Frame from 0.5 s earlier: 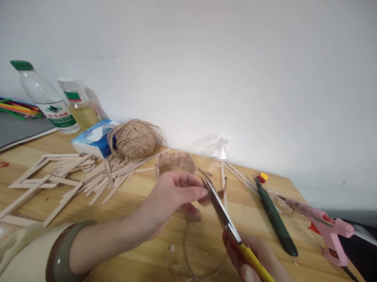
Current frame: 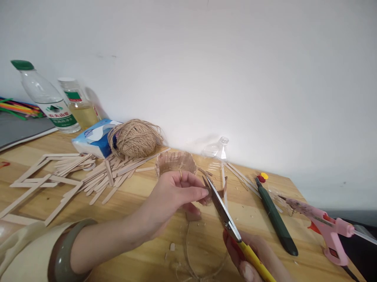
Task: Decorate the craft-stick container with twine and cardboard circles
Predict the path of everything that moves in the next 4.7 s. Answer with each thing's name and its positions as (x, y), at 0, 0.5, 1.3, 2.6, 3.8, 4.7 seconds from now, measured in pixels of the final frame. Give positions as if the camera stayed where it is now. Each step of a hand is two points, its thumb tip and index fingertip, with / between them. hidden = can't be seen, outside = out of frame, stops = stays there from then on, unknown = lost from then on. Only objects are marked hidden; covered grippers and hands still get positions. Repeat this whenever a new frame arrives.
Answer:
scissors with red and yellow handles: hidden (235, 229) (254, 209) (232, 223) (259, 209) (235, 236)
small cardboard circle: (207, 196) (208, 191) (218, 219) (210, 199) (215, 217) (212, 200)
left hand: (213, 191)/(205, 191) (212, 190)/(206, 191) (220, 209)/(217, 215) (216, 200)/(207, 199) (218, 221)/(214, 217) (214, 201)/(207, 199)

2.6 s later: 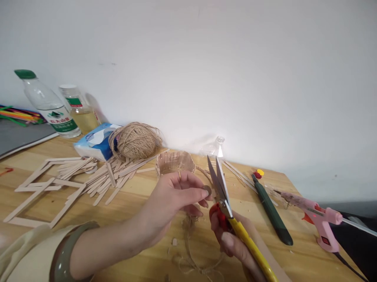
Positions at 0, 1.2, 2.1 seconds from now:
scissors with red and yellow handles: (228, 213) (251, 198) (231, 225)
small cardboard circle: (207, 191) (213, 208) (209, 192)
left hand: (212, 192)/(204, 192) (215, 212)/(211, 209) (211, 192)/(204, 192)
right hand: (219, 235)/(214, 233) (214, 206)/(221, 204) (218, 250)/(214, 237)

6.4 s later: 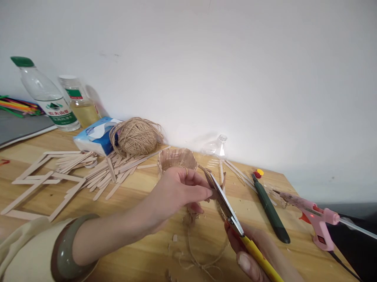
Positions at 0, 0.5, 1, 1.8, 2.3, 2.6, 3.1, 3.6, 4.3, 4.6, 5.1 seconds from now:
scissors with red and yellow handles: (239, 229) (243, 232) (245, 210) (266, 228) stops
small cardboard circle: (213, 194) (213, 194) (196, 175) (197, 208) (196, 198) (191, 188) (194, 189) (192, 185) (194, 186) stops
craft-stick container: (177, 160) (177, 160) (177, 160) (177, 160) (179, 171) (188, 175) (195, 178) (193, 177) (193, 174) (195, 173) (197, 172)
left hand: (215, 193)/(211, 192) (215, 192)/(210, 192) (196, 174)/(194, 176) (198, 205)/(195, 207) (175, 188)/(180, 170) (182, 184)/(172, 188) (189, 190)/(186, 199) (190, 182)/(186, 190) (190, 184)/(187, 190) (189, 185)/(188, 194) (192, 188)/(196, 186)
right hand: (234, 253)/(233, 257) (245, 256)/(248, 258) (249, 229)/(249, 219) (204, 210)/(201, 210) (196, 199)/(196, 204) (192, 188)/(191, 192) (197, 188)/(194, 194) (205, 189)/(202, 189) (204, 188)/(198, 187) (204, 187)/(197, 186) (203, 187)/(200, 191)

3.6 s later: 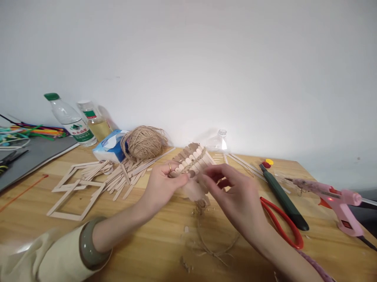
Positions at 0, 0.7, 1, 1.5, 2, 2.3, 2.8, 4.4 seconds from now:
small cardboard circle: (192, 175) (193, 175) (195, 175) (196, 174) (204, 171) (213, 182) (205, 193) hidden
craft-stick container: (192, 168) (192, 165) (193, 164) (196, 164) (196, 170) (190, 165) (189, 160) (184, 154)
left hand: (190, 173)/(188, 181) (190, 174)/(189, 180) (190, 175)/(190, 184) (194, 178)/(197, 176) (195, 177)/(193, 180) (187, 166)/(184, 169) (188, 169)/(187, 160) (179, 199)/(174, 201)
right hand: (204, 177)/(202, 178) (202, 176)/(197, 176) (203, 175)/(197, 175) (203, 176)/(200, 180) (209, 174)/(209, 177) (217, 183)/(217, 187) (211, 194)/(211, 197) (210, 198)/(212, 202)

